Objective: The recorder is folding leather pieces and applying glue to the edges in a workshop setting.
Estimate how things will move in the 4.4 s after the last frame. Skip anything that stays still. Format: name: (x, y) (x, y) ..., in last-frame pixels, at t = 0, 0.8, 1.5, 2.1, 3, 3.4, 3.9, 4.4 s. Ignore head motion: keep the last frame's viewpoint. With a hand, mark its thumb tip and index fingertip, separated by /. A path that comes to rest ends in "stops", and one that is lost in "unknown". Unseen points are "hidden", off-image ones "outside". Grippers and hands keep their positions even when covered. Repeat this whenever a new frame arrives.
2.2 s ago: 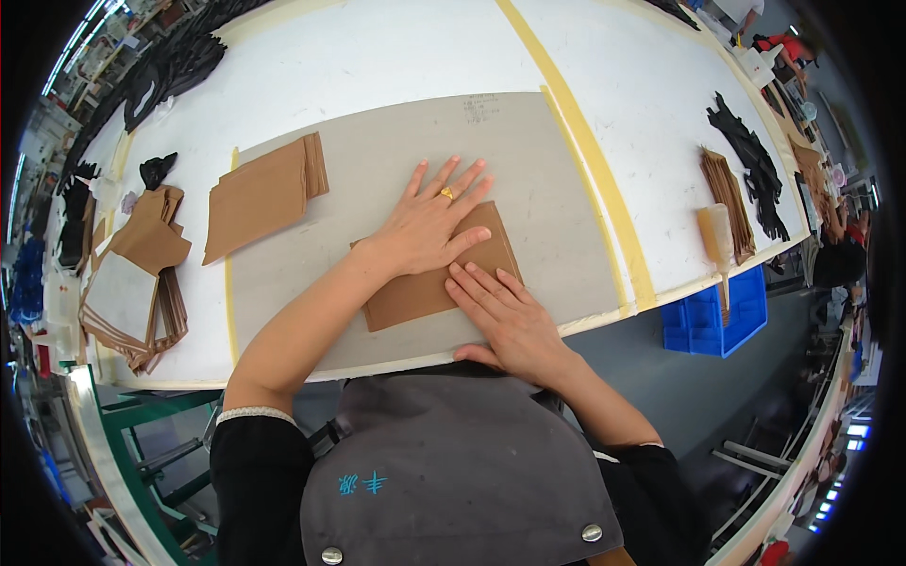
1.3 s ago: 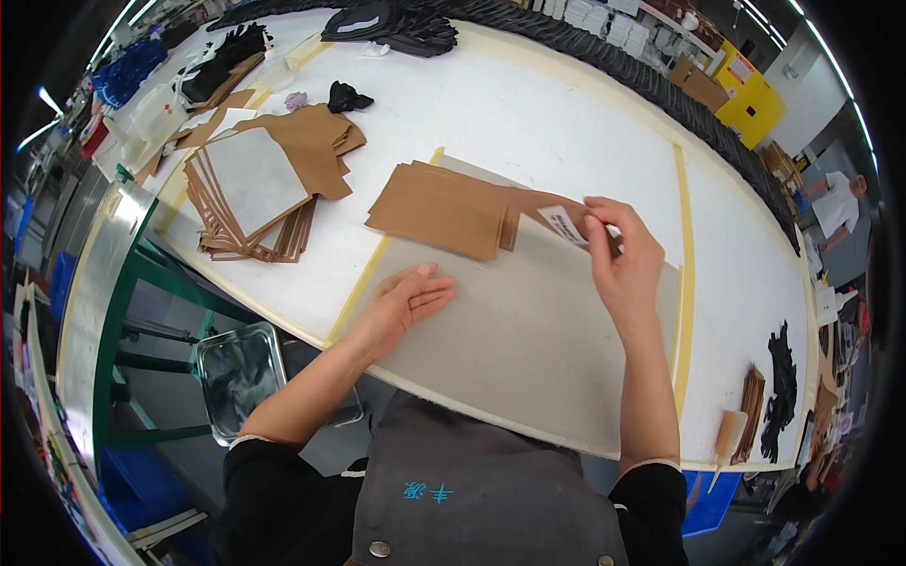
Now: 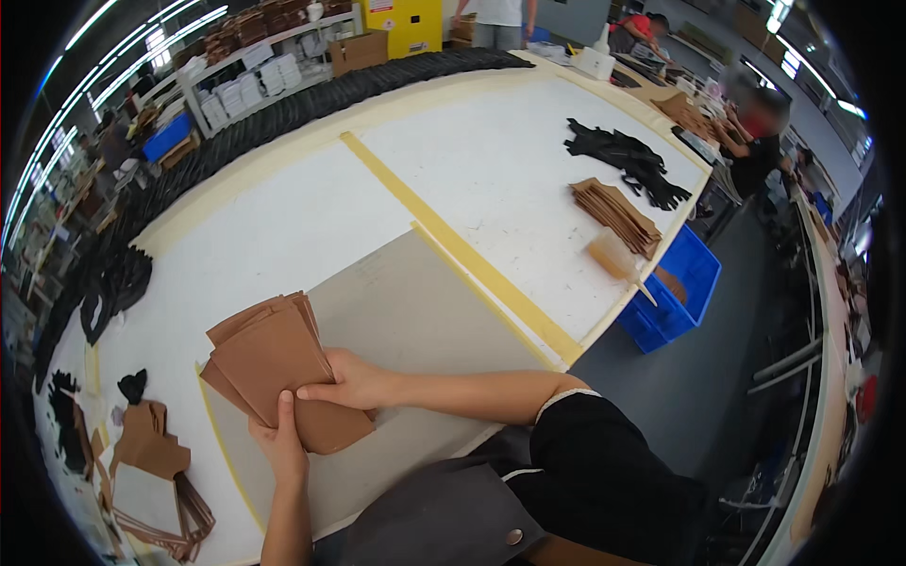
folded brown leather piece: (283, 371) (624, 170) hidden hidden hidden hidden hidden hidden
stack of folded brown leather pieces: (279, 368) (623, 173) (609, 212) stops
stack of brown leather pieces with white lining: (147, 474) (147, 474) (147, 474) (147, 474) (147, 474) (127, 476) (224, 450) (302, 410)
left hand: (287, 391)/(276, 376) (445, 374)/(444, 352) (430, 417)/(424, 405) (393, 411)/(387, 401) (188, 499)/(148, 471) (117, 472)/(119, 479) (205, 424)/(207, 431) (265, 434)/(232, 422)
right hand: (305, 397)/(291, 360) (658, 182)/(655, 174) (598, 230)/(591, 210) (393, 405)/(370, 371) (407, 399)/(391, 387) (404, 409)/(389, 398) (395, 413)/(386, 390) (389, 392)/(373, 378)

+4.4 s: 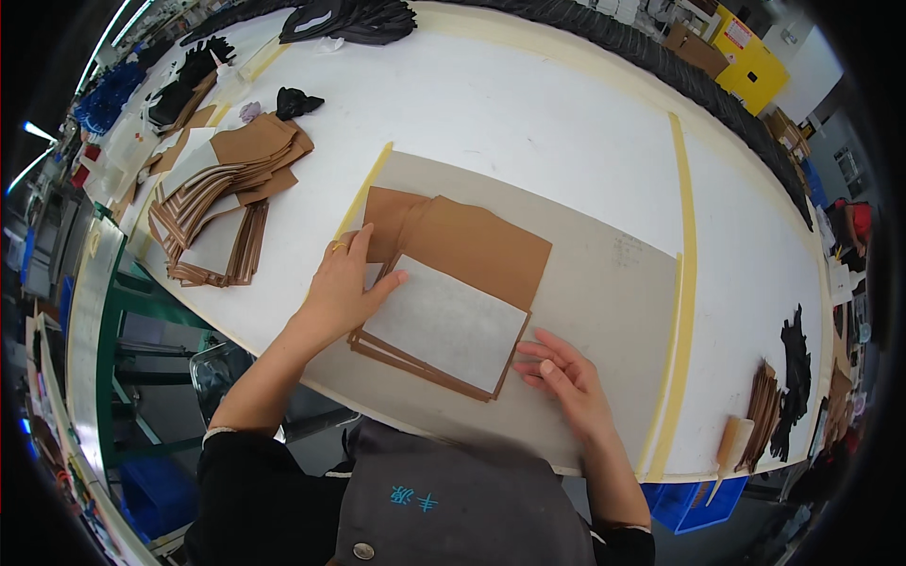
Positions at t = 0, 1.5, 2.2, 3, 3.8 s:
stack of brown leather pieces with white lining: (453, 290) (424, 286) (430, 284) (443, 263) (616, 364)
brown leather piece with white lining: (457, 286) (425, 282) (423, 281) (419, 253) (562, 336)
left hand: (394, 272)/(372, 230) (412, 231)/(406, 192) (423, 241)/(419, 218) (418, 217)/(419, 182) (573, 293)/(582, 276)
right hand: (546, 362)/(538, 330) (524, 360)/(526, 330) (521, 356)/(520, 332) (515, 356)/(514, 335) (544, 406)/(561, 347)

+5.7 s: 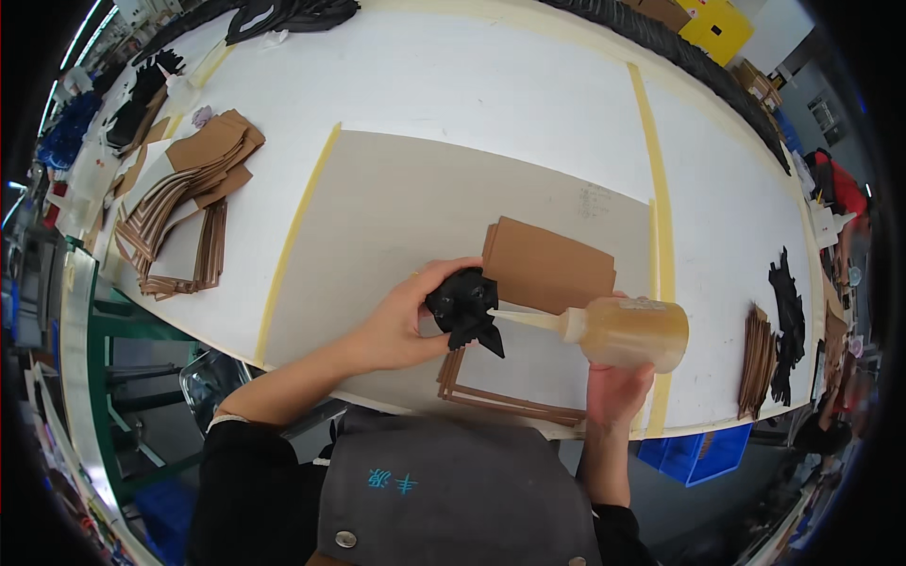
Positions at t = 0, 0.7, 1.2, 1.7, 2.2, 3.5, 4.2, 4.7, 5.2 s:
stack of brown leather pieces with white lining: (531, 318) (531, 318) (531, 318) (531, 318) (531, 318) (520, 299) (527, 320) (523, 331) (498, 303)
brown leather piece with white lining: (535, 311) (535, 311) (535, 311) (535, 311) (535, 311) (521, 289) (530, 318) (527, 324) (501, 297)
crumpled black cloth: (466, 307) (497, 372) (507, 395) (324, 220) (271, 187) stops
glue squeeze bottle: (627, 334) (613, 342) (623, 345) (682, 337) (683, 331) (686, 343) stops
left hand: (466, 343)/(480, 261) (476, 381)/(493, 359) (510, 397)/(504, 378) (343, 221)/(317, 182) (421, 221)/(410, 185) (546, 383)/(549, 361) (548, 383)/(562, 349) (533, 289)/(527, 265) (535, 305)/(558, 258)
right hand: (653, 365)/(648, 298) (642, 360)/(619, 314) (666, 354)/(640, 313) (710, 350)/(691, 326) (709, 347)/(690, 320) (711, 365)/(693, 337) (702, 356)/(688, 326) (703, 352)/(690, 324) (693, 364)/(683, 332)

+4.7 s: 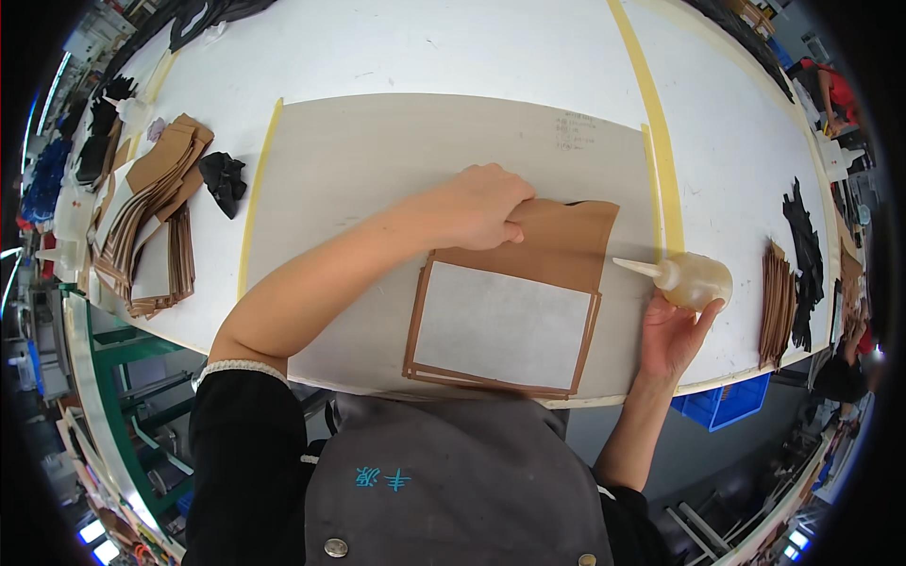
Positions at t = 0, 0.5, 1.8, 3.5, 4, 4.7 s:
stack of brown leather pieces with white lining: (510, 286) (478, 253) stops
brown leather piece with white lining: (512, 277) (479, 248) stops
glue squeeze bottle: (692, 280) (691, 289) (677, 272) (675, 265) (673, 253) (681, 374)
left hand: (513, 238)/(504, 210) (515, 258)/(534, 201) (523, 336)/(540, 267) unknown
right hand: (718, 299)/(701, 265) (708, 314)/(694, 274) (690, 281)/(685, 259) (689, 274)/(687, 247) (684, 255)/(682, 233) (690, 393)/(692, 356)

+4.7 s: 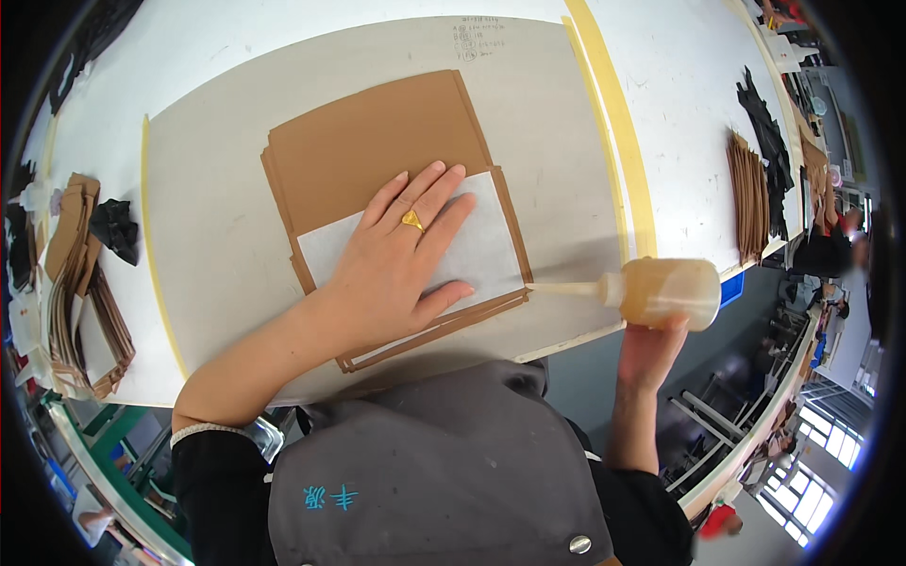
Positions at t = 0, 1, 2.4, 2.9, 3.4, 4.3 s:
glue squeeze bottle: (664, 293) (540, 349) (425, 204) (454, 176) (471, 239) (655, 104)
left hand: (459, 284)/(468, 202) (474, 264)/(481, 193) (317, 202)/(318, 172) (317, 204)/(318, 173) (314, 201)/(316, 171) (362, 111)/(355, 106)
right hand: (679, 315)/(672, 269) (527, 399)/(549, 289) (390, 287)/(468, 112) (443, 222)/(469, 154) (463, 283)/(482, 211) (688, 120)/(647, 87)

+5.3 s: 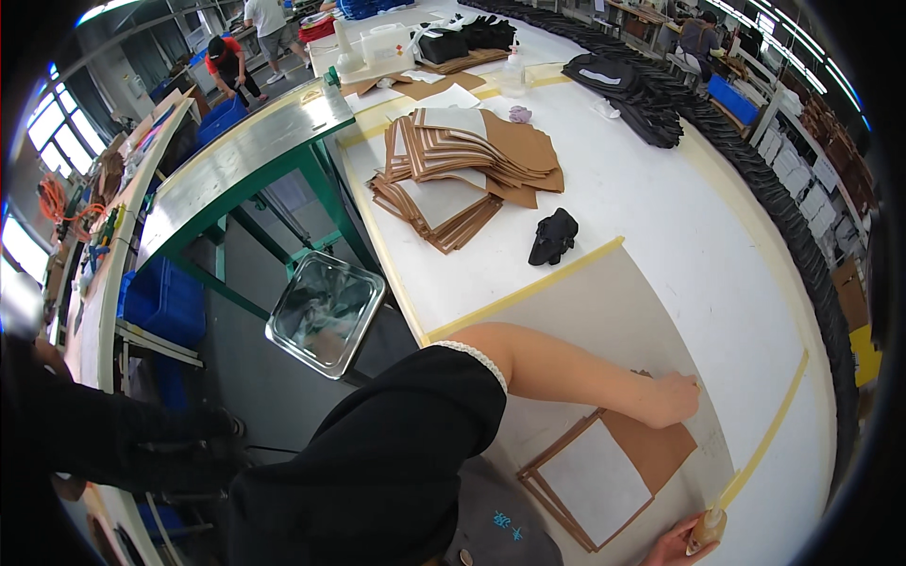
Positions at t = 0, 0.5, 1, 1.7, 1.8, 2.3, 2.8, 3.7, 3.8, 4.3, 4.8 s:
brown leather piece with white lining: (623, 453) (618, 438) (698, 360) (671, 243) (669, 239) (659, 193) (662, 204) stops
glue squeeze bottle: (706, 529) (704, 527) (695, 538) (694, 538) (691, 541) (701, 537) (689, 557) outside outside outside (670, 565)
left hand: (664, 413)/(670, 410) (648, 463)/(642, 427) (706, 316)/(689, 317) (665, 269)/(670, 241) (670, 270)/(669, 245) (695, 228)/(678, 201) (567, 524)/(619, 507) (586, 515)/(623, 502) (586, 515)/(623, 502) unknown
right hand: (714, 547)/(717, 519) (711, 543)/(713, 519) (703, 554)/(704, 530) (701, 554)/(704, 530) (699, 555)/(701, 532) (706, 552)/(709, 529) outside/(695, 552) outside outside outside outside/(682, 563)

